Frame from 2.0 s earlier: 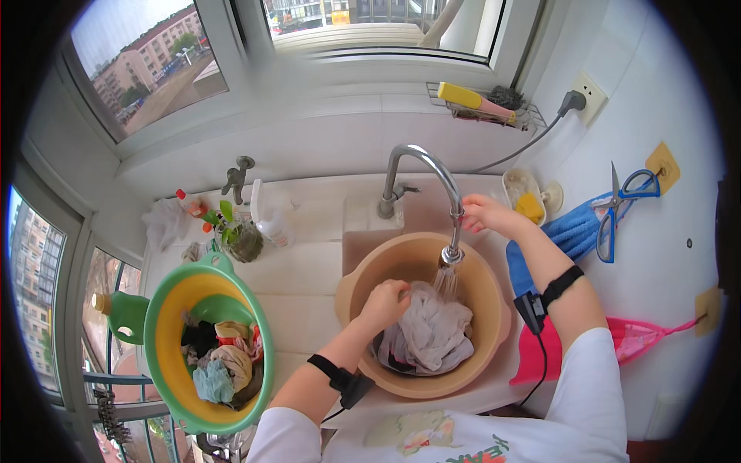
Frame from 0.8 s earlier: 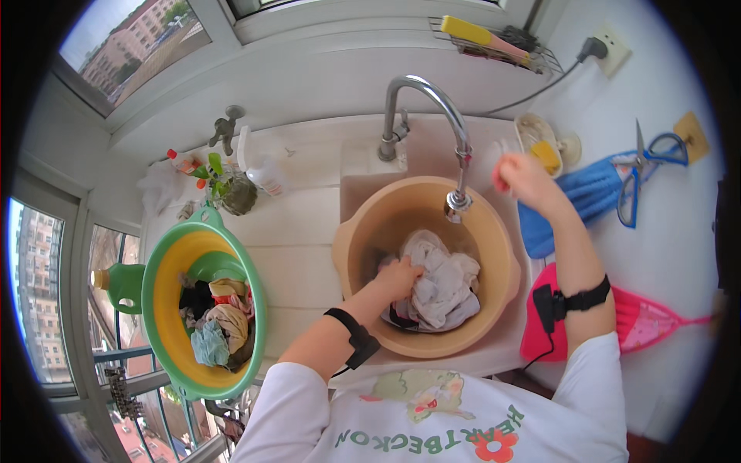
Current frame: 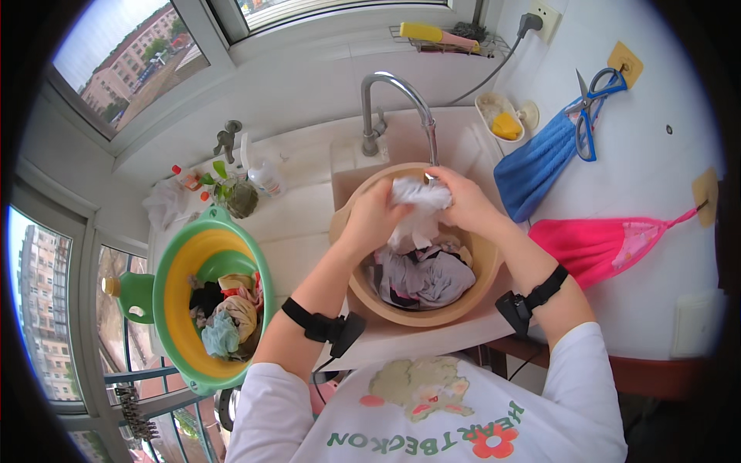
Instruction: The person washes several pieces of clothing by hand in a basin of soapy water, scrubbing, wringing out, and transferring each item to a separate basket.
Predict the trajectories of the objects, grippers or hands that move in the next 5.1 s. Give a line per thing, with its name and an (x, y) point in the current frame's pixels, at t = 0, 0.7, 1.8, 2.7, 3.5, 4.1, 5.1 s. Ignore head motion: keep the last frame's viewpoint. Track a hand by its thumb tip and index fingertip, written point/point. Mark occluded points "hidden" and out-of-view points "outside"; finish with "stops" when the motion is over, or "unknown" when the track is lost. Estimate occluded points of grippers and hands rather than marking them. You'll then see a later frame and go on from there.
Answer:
white garment: (418, 208) (421, 214) (415, 181) (414, 224) (411, 208) (400, 205) (414, 241)
left hand: (406, 207)/(395, 198) (402, 253)/(403, 234) (405, 171)/(403, 156) (389, 219)/(389, 221) (375, 196)/(416, 188) (402, 210)/(415, 207) (414, 253)/(402, 244)
right hand: (443, 203)/(429, 170) (421, 245)/(410, 216) (428, 172)/(420, 162) (427, 242)/(428, 229) (430, 213)/(415, 189) (394, 220)/(400, 197) (432, 250)/(427, 238)

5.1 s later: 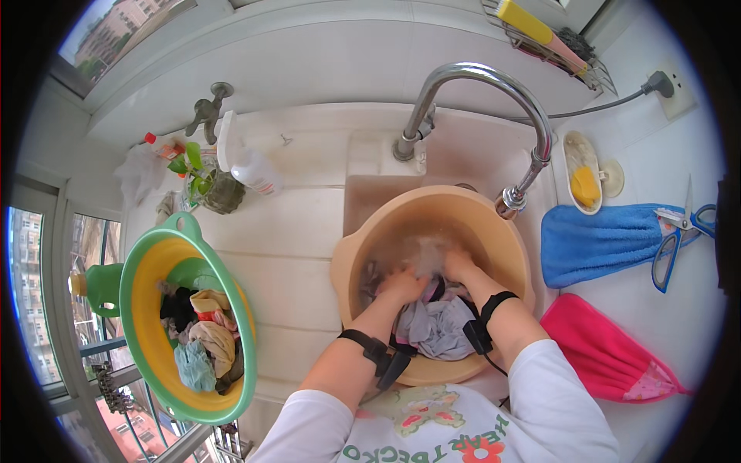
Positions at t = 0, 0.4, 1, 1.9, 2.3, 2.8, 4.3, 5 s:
white garment: (426, 257) (452, 250) (421, 253) (436, 236) (419, 254) (459, 254) (438, 249) (417, 249)
left hand: (425, 277)/(413, 259) (415, 233)/(412, 230) (396, 224)/(440, 227) (427, 254)/(406, 216) (419, 276)/(408, 255) (407, 232)/(401, 226) (417, 249)/(397, 232) (415, 264)/(401, 251)
right hand: (444, 270)/(441, 254) (467, 262)/(459, 245) (412, 289)/(413, 267) (460, 250)/(466, 222) (444, 266)/(438, 241) (488, 259)/(470, 247) (470, 227)/(475, 222) (437, 272)/(441, 256)

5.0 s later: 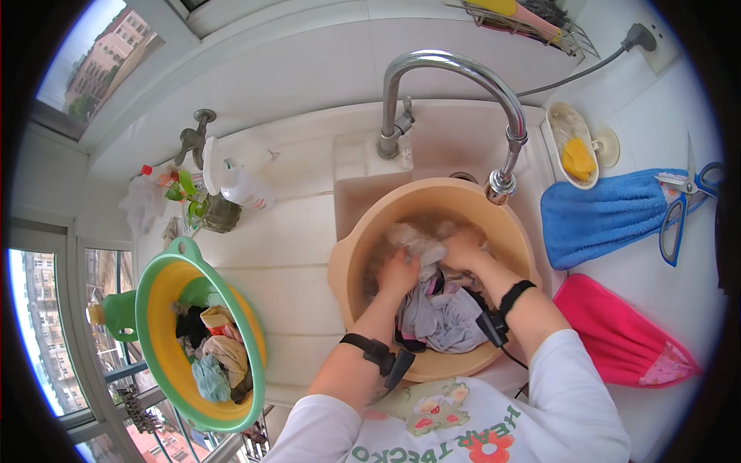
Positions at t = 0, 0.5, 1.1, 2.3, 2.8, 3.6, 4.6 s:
white garment: (419, 244) (450, 239) (416, 245) (421, 242) (447, 244) (412, 244) (420, 241)
left hand: (417, 259)/(402, 248) (424, 221)/(444, 208) (396, 222)/(429, 213) (430, 268)/(420, 246) (412, 232)/(395, 233) (399, 222)/(430, 218) (396, 242)/(388, 229)
right hand: (441, 265)/(445, 248) (463, 268)/(460, 213) (414, 282)/(396, 250) (440, 259)/(442, 228) (464, 251)/(449, 233) (412, 286)/(395, 253) (448, 255)/(450, 229)

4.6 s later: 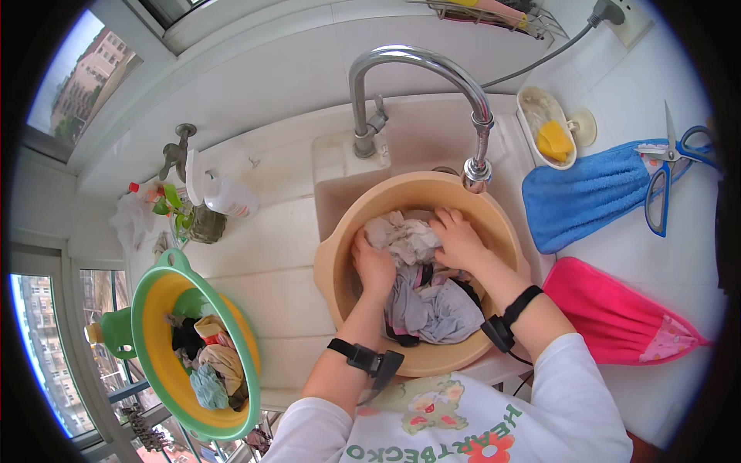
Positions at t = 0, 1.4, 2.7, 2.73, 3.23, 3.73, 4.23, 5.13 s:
white garment: (404, 237) (380, 256) (407, 242) (406, 242) (394, 244) (403, 238) (389, 259) (405, 233)
left hand: (380, 240)/(372, 228) (389, 227)/(411, 216) (393, 265)/(378, 238) (398, 268)/(389, 240) (390, 262)/(381, 253) (392, 233)/(406, 226) (365, 228)/(397, 213) (377, 236)/(363, 230)
right hand: (433, 250)/(433, 224) (397, 302)/(385, 276) (424, 250)/(429, 232) (425, 252)/(427, 234) (423, 248)/(415, 236) (459, 237)/(440, 200) (382, 311)/(380, 265) (429, 219)/(446, 211)

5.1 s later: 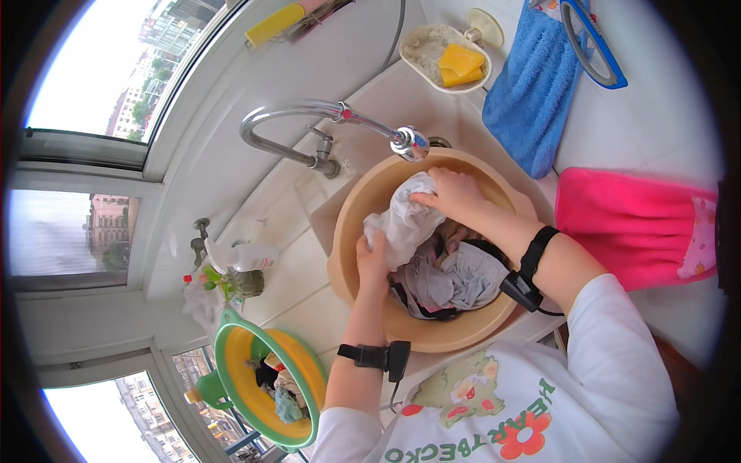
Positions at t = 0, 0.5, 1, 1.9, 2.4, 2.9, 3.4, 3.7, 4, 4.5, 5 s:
white garment: (404, 220) (412, 225) (399, 225) (383, 243) (376, 243) (404, 220) (408, 218) (412, 221) (392, 225) (370, 252) (368, 251)
left hand: (381, 233)/(374, 232) (423, 253)/(418, 232) (373, 224)/(388, 227) (370, 232)/(390, 221) (375, 235)/(391, 223) (365, 233)/(369, 231) (421, 252)/(415, 228) (426, 255)/(418, 243) (373, 216)/(392, 217) (340, 236)/(376, 206) (340, 241)/(370, 212)
right hand: (413, 200)/(433, 182) (445, 229)/(433, 211) (405, 228)/(397, 210) (377, 305)/(354, 281) (371, 268)/(359, 231) (419, 198)/(424, 178) (442, 224)/(423, 217) (452, 232)/(435, 224) (387, 231)/(384, 217) (350, 280)/(336, 254) (356, 293)/(345, 259)

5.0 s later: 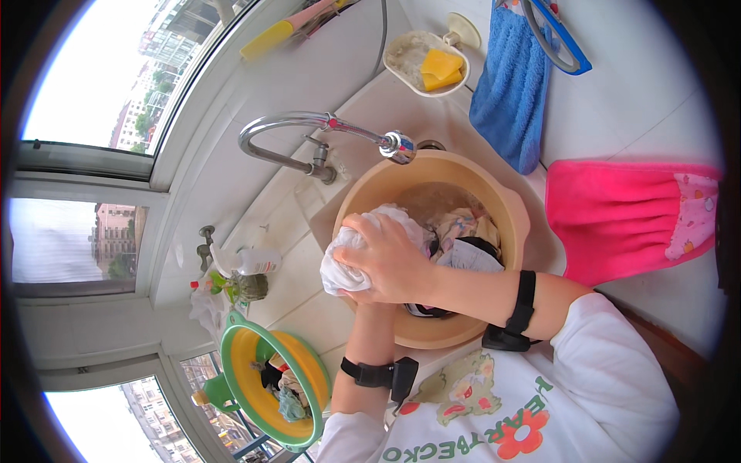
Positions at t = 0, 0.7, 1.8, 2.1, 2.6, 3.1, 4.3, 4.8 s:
white garment: (362, 249) (392, 226) (388, 224) (359, 217) (414, 229) (405, 220) (371, 234) (380, 238)
left hand: (335, 241)/(364, 213) (366, 235)/(357, 236) (394, 230)/(380, 218) (359, 221)/(343, 205) (412, 252)/(407, 233) (394, 234)/(386, 215) (324, 248)/(350, 215) (333, 238)/(356, 214)
right hand: (351, 289)/(339, 257) (405, 198)/(418, 173) (407, 240)/(397, 213) (384, 210)/(368, 188) (428, 229)/(426, 222) (442, 223)/(426, 192) (414, 223)/(390, 186) (402, 193)/(385, 202)

